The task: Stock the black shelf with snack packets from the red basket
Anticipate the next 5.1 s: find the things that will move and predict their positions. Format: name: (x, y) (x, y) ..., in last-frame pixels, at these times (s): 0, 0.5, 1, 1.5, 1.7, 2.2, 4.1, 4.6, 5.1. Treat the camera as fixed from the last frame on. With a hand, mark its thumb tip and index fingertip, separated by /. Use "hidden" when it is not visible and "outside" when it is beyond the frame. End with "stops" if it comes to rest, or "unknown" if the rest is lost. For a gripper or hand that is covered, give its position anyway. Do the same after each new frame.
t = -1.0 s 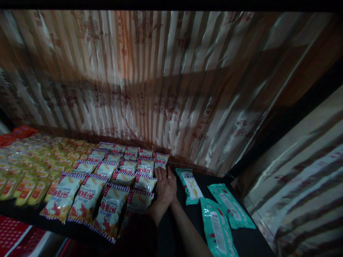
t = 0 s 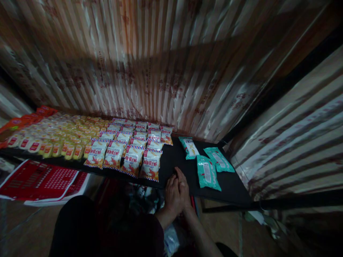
white shrimp snack packet with striped edges: hidden hidden (155, 228) (156, 223) (151, 212) (147, 213) (149, 225) (150, 230) (150, 231)
left hand: (181, 184)/(181, 176) (160, 220)/(160, 211) (146, 227)/(152, 220) (153, 226)/(153, 216) (153, 217)/(152, 219) unknown
right hand: (176, 181)/(173, 170) (158, 218)/(156, 206) (169, 218)/(166, 210) (163, 221)/(164, 208) (156, 219)/(154, 205) (154, 214)/(151, 208) (156, 223)/(151, 217) (159, 213)/(152, 210) (159, 210)/(155, 210)

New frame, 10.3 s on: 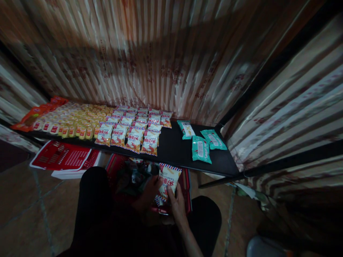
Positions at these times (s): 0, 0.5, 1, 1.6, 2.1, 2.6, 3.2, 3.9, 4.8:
white shrimp snack packet with striped edges: (168, 181) (169, 174) (171, 161) (173, 149) (174, 140) (173, 134) (172, 128) (170, 126) (169, 125)
left hand: (164, 179)/(165, 178) (166, 173)/(164, 172) (168, 161)/(166, 159) (168, 152)/(166, 148) (172, 155)/(170, 146) (172, 150)/(169, 141) (172, 141)/(170, 135) (171, 138)/(168, 132) (170, 138)/(167, 133)
right hand: (169, 186)/(172, 177) (175, 176)/(170, 173) (177, 165)/(176, 162) (175, 155)/(176, 152) (176, 145)/(177, 143) (176, 138)/(176, 137) (174, 133)/(175, 131) (172, 129)/(173, 128) (171, 129)/(175, 126)

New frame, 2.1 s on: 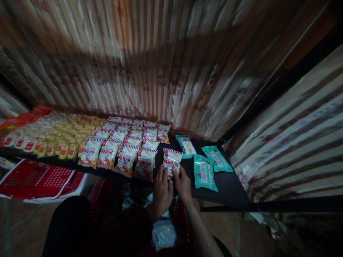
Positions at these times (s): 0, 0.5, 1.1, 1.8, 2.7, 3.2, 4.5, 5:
white shrimp snack packet with striped edges: (171, 162) (171, 153) (169, 145) (167, 142) (166, 141) stops
left hand: (169, 181)/(167, 168) (169, 173)/(166, 161) (169, 161)/(167, 153) (168, 157)/(164, 149) (167, 157)/(164, 150) (167, 157)/(163, 150) (136, 170)/(137, 157) (134, 165)/(135, 155)
right hand: (174, 168)/(175, 164) (174, 159)/(174, 155) (172, 151)/(172, 148) (170, 146)/(170, 144) (168, 146)/(172, 141) (168, 147)/(172, 142) (129, 131)/(132, 126) (124, 130)/(128, 126)

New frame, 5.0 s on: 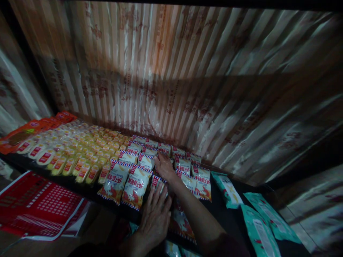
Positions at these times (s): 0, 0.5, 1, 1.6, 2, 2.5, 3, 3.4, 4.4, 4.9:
left hand: (171, 213)/(172, 197) (171, 211)/(172, 193) (168, 208)/(169, 192) (169, 209)/(169, 192) (178, 226)/(183, 208) (187, 247)/(196, 229) (185, 243)/(194, 228) (185, 242)/(192, 225) (184, 240)/(190, 224) (185, 240)/(189, 222)
right hand: (155, 157)/(157, 152) (156, 157)/(159, 151) (154, 155)/(158, 153) (154, 156)/(157, 153) (178, 159)/(176, 154) (195, 175)/(191, 168) (199, 184)/(198, 175) (193, 183)/(192, 174) (186, 174)/(185, 167) (182, 168)/(180, 162)

